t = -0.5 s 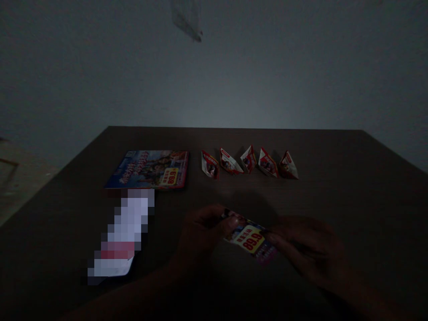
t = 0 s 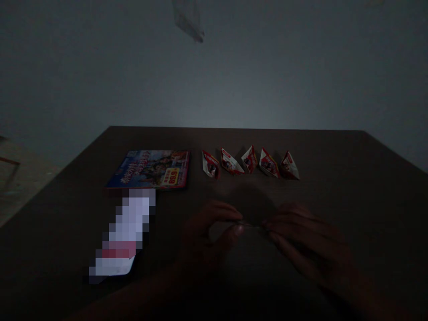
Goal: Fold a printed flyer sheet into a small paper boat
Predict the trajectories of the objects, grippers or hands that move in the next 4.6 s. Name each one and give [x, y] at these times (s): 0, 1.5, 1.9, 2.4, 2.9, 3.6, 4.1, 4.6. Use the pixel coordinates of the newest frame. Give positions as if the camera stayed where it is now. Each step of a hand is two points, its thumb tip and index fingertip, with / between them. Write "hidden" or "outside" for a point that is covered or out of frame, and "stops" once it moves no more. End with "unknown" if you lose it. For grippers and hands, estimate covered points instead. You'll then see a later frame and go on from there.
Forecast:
folded blue printed flyer: [251, 226] [258, 231] [257, 234] [251, 238] [267, 232] [272, 242] [257, 216] [253, 221]
left hand: [239, 228]/[242, 220] [242, 241]/[251, 242] [232, 224]/[234, 227] [226, 213]/[224, 216] [231, 228]/[241, 215] [241, 239]/[246, 233] [230, 215]/[233, 217] [233, 218]/[231, 222]
right hand: [275, 234]/[265, 233] [279, 237]/[269, 235] [286, 227]/[277, 228] [276, 226]/[271, 219] [280, 207]/[278, 202] [277, 208]/[273, 204] [287, 199]/[281, 190] [270, 242]/[258, 229]

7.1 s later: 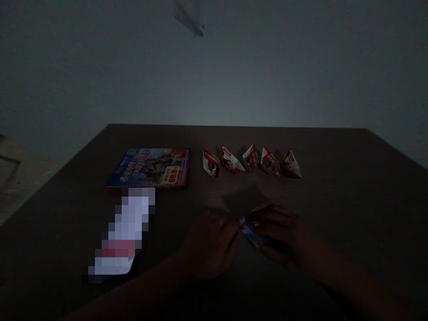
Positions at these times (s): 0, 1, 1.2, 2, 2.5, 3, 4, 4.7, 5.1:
folded blue printed flyer: [253, 226] [253, 215] [254, 213] [255, 211] [253, 210] stops
left hand: [238, 236]/[241, 227] [237, 236]/[241, 225] [237, 236]/[240, 226] [238, 236]/[239, 225] [270, 283]/[266, 238] [271, 278]/[260, 229] [269, 273]/[257, 229] [270, 274]/[257, 229] [269, 275]/[258, 233]
right hand: [260, 246]/[252, 236] [263, 230]/[259, 232] [264, 226]/[261, 231] [262, 218]/[264, 228] [259, 216]/[261, 227] [259, 215]/[260, 226] [261, 214]/[264, 226] stops

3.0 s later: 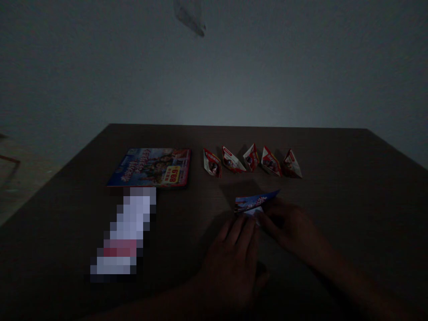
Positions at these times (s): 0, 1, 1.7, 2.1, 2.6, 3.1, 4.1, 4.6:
left hand: [272, 277]/[260, 229] [270, 272]/[258, 228] [271, 273]/[258, 229] [270, 274]/[259, 233] [270, 276]/[259, 235] [270, 275]/[258, 232] [269, 273]/[250, 225] [267, 267]/[249, 221]

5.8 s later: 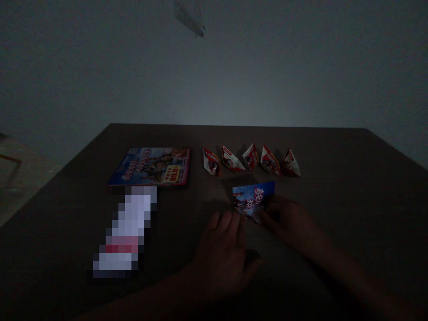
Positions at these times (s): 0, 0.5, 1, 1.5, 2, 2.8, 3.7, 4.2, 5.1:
folded blue printed flyer: [252, 202] [253, 203] [253, 204] [252, 202] [253, 203] [254, 205] [256, 209] [256, 211] [259, 215]
left hand: [264, 259]/[247, 221] [264, 260]/[251, 224] [264, 260]/[253, 222] [264, 260]/[253, 224] [263, 261]/[256, 227] [264, 261]/[263, 229] [271, 279]/[264, 230] [279, 287]/[276, 238] [268, 273]/[264, 250]
right hand: [261, 211]/[266, 224] [260, 211]/[265, 222] [261, 211]/[266, 223] [261, 212]/[265, 224] [261, 211]/[266, 224] [262, 208]/[273, 226] [267, 210]/[277, 229] [265, 208]/[276, 228] [276, 207]/[275, 202]

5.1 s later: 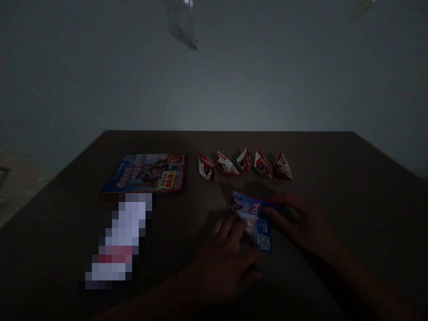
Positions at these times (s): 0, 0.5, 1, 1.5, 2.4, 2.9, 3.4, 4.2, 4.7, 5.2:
folded blue printed flyer: [253, 218] [252, 221] [252, 221] [260, 221] [258, 246] [254, 245] [251, 234] [249, 217] [249, 216] [248, 212]
left hand: [262, 276]/[259, 253] [245, 247]/[251, 237] [238, 246]/[247, 234] [237, 238]/[246, 220] [242, 241]/[241, 228] [239, 235]/[245, 226] [226, 237]/[238, 228] [232, 229]/[229, 228] [233, 223]/[227, 223] [233, 221]/[227, 222]
right hand: [269, 210]/[268, 205] [268, 211]/[269, 213] [269, 213]/[267, 213] [277, 211]/[273, 208] [283, 255]/[262, 234] [272, 253]/[259, 236] [265, 238]/[253, 237] [258, 233]/[249, 230] [256, 225]/[248, 212] [254, 219]/[251, 206]

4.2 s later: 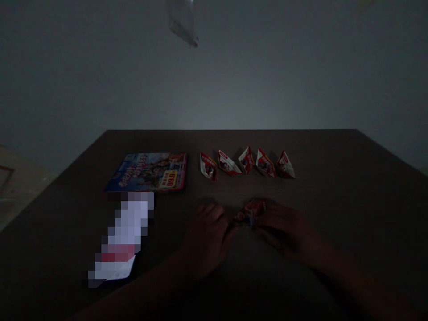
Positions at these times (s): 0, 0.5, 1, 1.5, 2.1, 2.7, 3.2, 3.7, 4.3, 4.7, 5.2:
folded blue printed flyer: [251, 216] [251, 215] [250, 211] [249, 210] [249, 208] [248, 208] [249, 208] [245, 209] [245, 207] [244, 211] [249, 213]
left hand: [234, 228]/[231, 227] [235, 222]/[229, 222] [235, 220]/[229, 221] [235, 219]/[228, 220] [235, 219]/[227, 220] [237, 220]/[227, 221] [233, 221]/[227, 223] [230, 220]/[220, 226] [226, 213]/[223, 205] [228, 218]/[225, 193] [251, 254]/[257, 232]
right hand: [261, 232]/[251, 229] [259, 224]/[250, 211] [256, 218]/[253, 205] [255, 218]/[255, 210] [245, 218]/[261, 190] [245, 218]/[261, 191] [249, 218]/[261, 191] [265, 221]/[269, 191] [274, 212]/[272, 189] [266, 213]/[265, 187] [267, 221]/[257, 219]

